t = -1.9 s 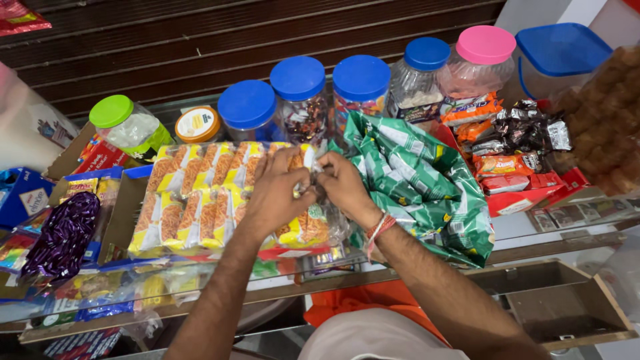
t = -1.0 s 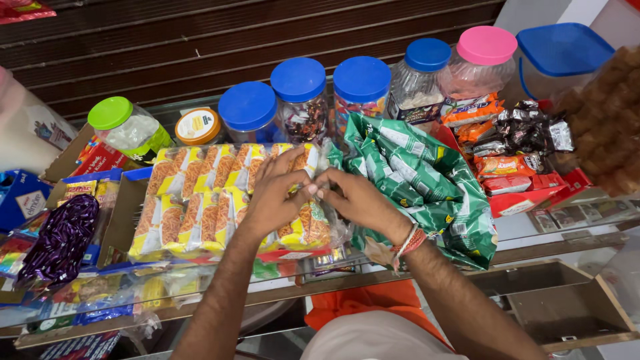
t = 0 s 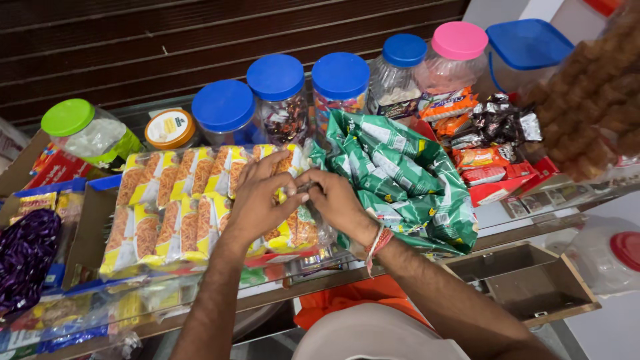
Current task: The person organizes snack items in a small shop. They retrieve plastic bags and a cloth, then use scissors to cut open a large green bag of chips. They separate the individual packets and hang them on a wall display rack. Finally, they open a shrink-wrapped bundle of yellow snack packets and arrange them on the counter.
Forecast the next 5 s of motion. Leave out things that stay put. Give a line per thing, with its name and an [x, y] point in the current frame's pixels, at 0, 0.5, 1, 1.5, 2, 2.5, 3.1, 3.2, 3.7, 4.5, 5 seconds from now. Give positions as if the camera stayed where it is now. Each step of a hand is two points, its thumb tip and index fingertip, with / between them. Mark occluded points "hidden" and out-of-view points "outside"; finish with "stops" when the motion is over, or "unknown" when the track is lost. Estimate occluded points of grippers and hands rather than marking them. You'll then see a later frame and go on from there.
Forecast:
shrink-wrapped bundle of yellow snack packets: [212, 207] [208, 206] [207, 208] stops
left hand: [303, 198]/[288, 195] [296, 195]/[283, 195] [297, 192]/[283, 191] [298, 191]/[283, 195] [290, 181]/[283, 187] [293, 181]/[281, 189] [290, 184]/[272, 195] [288, 184]/[271, 195] [285, 183]/[272, 193] [281, 162]/[276, 161] [254, 153]/[247, 159]
right hand: [313, 189]/[299, 186] [309, 185]/[295, 187] [303, 191]/[298, 191] [309, 185]/[297, 185] [297, 182]/[305, 184] [299, 183]/[301, 165] [304, 185]/[288, 164] [305, 185]/[289, 165] [300, 182]/[297, 158] [303, 182]/[296, 148] [309, 181]/[304, 156]

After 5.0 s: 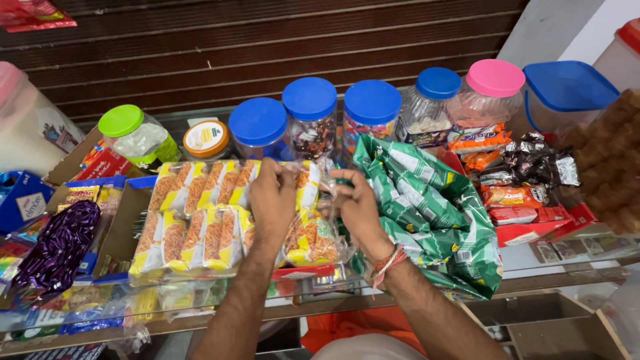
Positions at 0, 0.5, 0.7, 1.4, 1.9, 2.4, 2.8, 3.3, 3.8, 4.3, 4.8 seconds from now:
left hand: [287, 169]/[279, 174] [309, 175]/[305, 169] [300, 170]/[295, 174] [294, 171]/[288, 171] [321, 225]/[314, 212] [301, 218]/[302, 209] [295, 201]/[291, 201] [320, 220]/[316, 211] [323, 226]/[322, 212] [279, 207]/[279, 199] [286, 225]/[301, 213]
right hand: [336, 201]/[333, 175] [327, 194]/[335, 173] [332, 187]/[338, 184] [333, 186]/[337, 181] [327, 225]/[324, 212] [325, 218]/[328, 219] [338, 209]/[335, 212] [337, 206]/[337, 207] [331, 222]/[329, 218] [354, 209]/[354, 208] [338, 237]/[329, 218]

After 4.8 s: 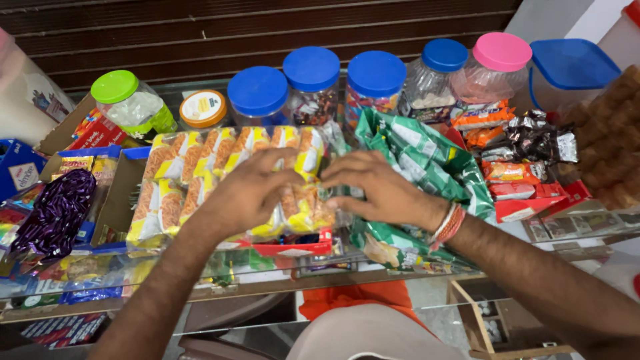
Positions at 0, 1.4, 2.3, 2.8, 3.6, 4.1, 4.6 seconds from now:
shrink-wrapped bundle of yellow snack packets: [226, 185] [226, 188] [219, 184] [217, 187] [196, 191] stops
strip of yellow snack packets: hidden [306, 192] [368, 160] [416, 150] [383, 138] [334, 102] [304, 76]
left hand: [283, 195]/[298, 183] [293, 201]/[280, 163] [303, 198]/[282, 152] [357, 204]/[349, 166] [341, 111]/[365, 65] [290, 60]/[293, 28] [229, 11]/outside
right hand: [335, 207]/[326, 189] [311, 188]/[322, 176] [424, 129]/[408, 113] [580, 82]/[564, 61] [470, 126]/[466, 105] [424, 177]/[419, 137] [418, 180]/[411, 171]

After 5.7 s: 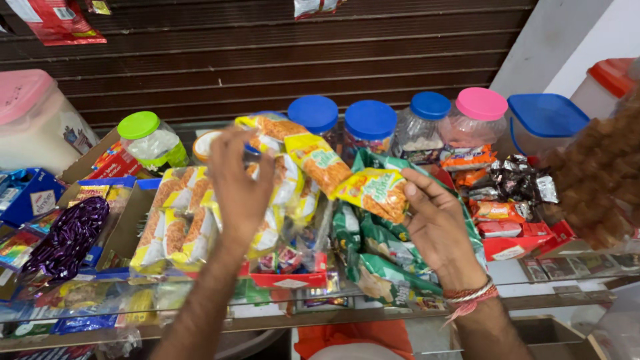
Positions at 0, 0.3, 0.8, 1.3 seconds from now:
left hand: [269, 159]/[257, 142] [349, 211]/[355, 222] [346, 213]/[347, 219] [351, 215]/[340, 206]
right hand: [412, 189]/[404, 174] [397, 194]/[388, 180] [383, 217]/[382, 194] [385, 215]/[385, 202]

